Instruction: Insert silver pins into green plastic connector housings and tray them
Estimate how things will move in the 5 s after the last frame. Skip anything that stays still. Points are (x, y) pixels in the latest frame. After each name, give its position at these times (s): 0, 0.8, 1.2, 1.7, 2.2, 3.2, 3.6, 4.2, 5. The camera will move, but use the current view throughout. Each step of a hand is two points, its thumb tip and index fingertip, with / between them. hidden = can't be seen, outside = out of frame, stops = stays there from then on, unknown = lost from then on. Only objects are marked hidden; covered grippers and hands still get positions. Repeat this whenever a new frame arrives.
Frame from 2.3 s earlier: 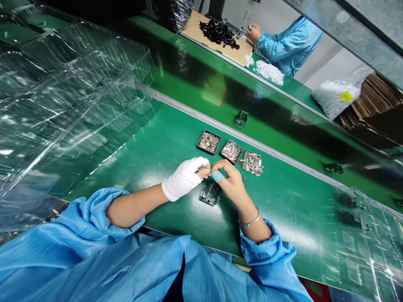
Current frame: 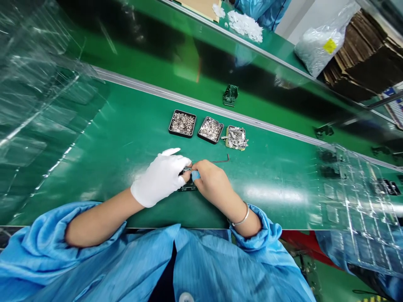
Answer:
green plastic connector housing: (188, 181) (188, 166) (190, 168) (189, 167) (190, 168) (189, 169) (193, 170) stops
thin L-shaped hex key: (219, 160) (207, 160) (203, 162) (203, 167) (202, 167) (228, 166) stops
left hand: (188, 170)/(188, 172) (181, 175)/(186, 153) (181, 174)/(186, 154) (182, 175)/(186, 154) (181, 176)/(186, 155) (188, 179)/(190, 155) (190, 176)/(194, 157) (186, 173)/(190, 151) (190, 164)/(195, 156)
right hand: (199, 176)/(191, 173) (221, 164)/(212, 161) (213, 170)/(203, 168) (213, 173)/(201, 170) (213, 175)/(201, 173) (204, 168)/(204, 168) (242, 149)/(236, 146) (253, 143)/(248, 141) (203, 163)/(201, 164)

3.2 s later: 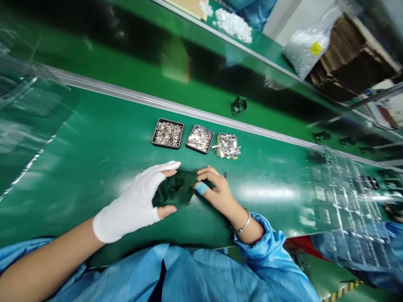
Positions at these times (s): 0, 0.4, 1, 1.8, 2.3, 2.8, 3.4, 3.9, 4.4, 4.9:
left hand: (175, 200)/(177, 172) (178, 194)/(182, 172) (173, 193)/(176, 168) (177, 183)/(183, 171) (177, 184)/(183, 175) (177, 185)/(183, 176) (178, 184)/(183, 178) (182, 179)/(182, 177) (168, 171)/(166, 157) (164, 173)/(164, 161)
right hand: (194, 184)/(194, 184) (235, 160)/(229, 156) (246, 152)/(241, 150) (192, 180)/(189, 182) (189, 180)/(186, 183) (189, 182)/(186, 184) (188, 184)/(186, 186) (187, 182)/(185, 180) (199, 174)/(197, 168) (187, 202)/(185, 172)

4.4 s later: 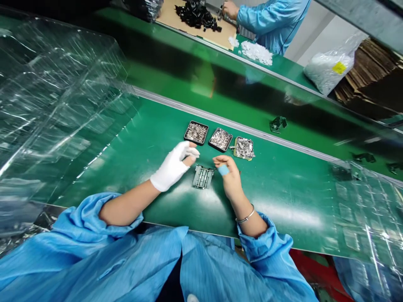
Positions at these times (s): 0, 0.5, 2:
green plastic connector housing: (203, 178) (204, 174) (168, 81)
left hand: (196, 156)/(194, 148) (193, 158)/(192, 150) (175, 84)/(162, 77)
right hand: (218, 164)/(217, 160) (205, 187)/(207, 162) (210, 187)/(207, 169)

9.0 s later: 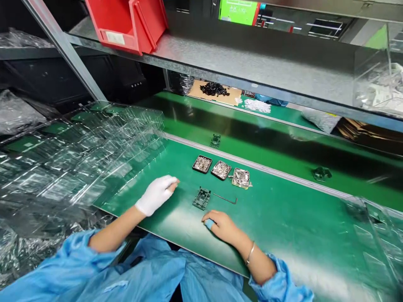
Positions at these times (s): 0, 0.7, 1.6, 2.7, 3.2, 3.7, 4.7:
green plastic connector housing: (201, 198) (201, 198) (201, 198) (198, 203) (198, 205) (198, 202) (197, 202)
left hand: (176, 184)/(179, 186) (199, 165)/(201, 167) (193, 204)/(186, 213) (200, 209)/(203, 195) (197, 212)/(203, 197) (196, 203)/(203, 194) (195, 202)/(195, 189)
right hand: (209, 221)/(201, 223) (208, 212)/(203, 212) (196, 217)/(189, 214) (207, 201)/(205, 202) (206, 203)/(203, 203) (205, 201)/(202, 201) (228, 176)/(224, 175)

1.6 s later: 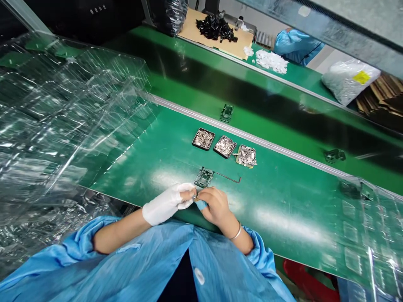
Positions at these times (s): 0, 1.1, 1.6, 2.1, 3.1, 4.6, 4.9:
green plastic connector housing: (204, 177) (202, 184) (201, 187) (201, 184) (200, 183) stops
left hand: (198, 192)/(190, 198) (204, 192)/(206, 176) (201, 193)/(206, 178) (199, 185)/(207, 175) (198, 184)/(197, 169) (204, 172)/(206, 169) (216, 157)/(214, 162)
right hand: (200, 201)/(193, 199) (212, 184)/(209, 185) (210, 185)/(207, 186) (209, 184)/(206, 184) (234, 156)/(229, 154) (214, 171)/(214, 170) (217, 162)/(217, 161)

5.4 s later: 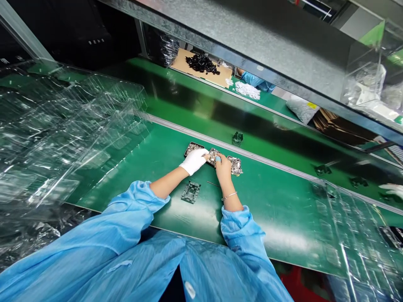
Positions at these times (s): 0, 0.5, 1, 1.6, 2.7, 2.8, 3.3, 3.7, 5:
green plastic connector housing: (191, 192) (191, 192) (190, 191) (191, 194) (189, 202) (190, 202) (190, 195) (189, 195) (193, 188)
thin L-shaped hex key: (213, 185) (213, 185) (213, 185) (213, 185) (213, 185) (213, 185) (209, 183) (199, 192) hidden
left hand: (209, 156)/(207, 161) (205, 182)/(197, 186) (192, 195)/(191, 181) (193, 197)/(195, 185) (188, 191)/(187, 192) (189, 191)/(187, 192) (186, 203)/(189, 184) (183, 204)/(186, 187) (190, 210)/(187, 179)
right hand: (217, 159)/(215, 157) (201, 183)/(202, 184) (206, 186)/(207, 187) (201, 191)/(197, 191) (198, 196)/(191, 194) (197, 196)/(192, 194) (212, 187)/(208, 185) (206, 195)/(199, 194) (196, 194)/(196, 194)

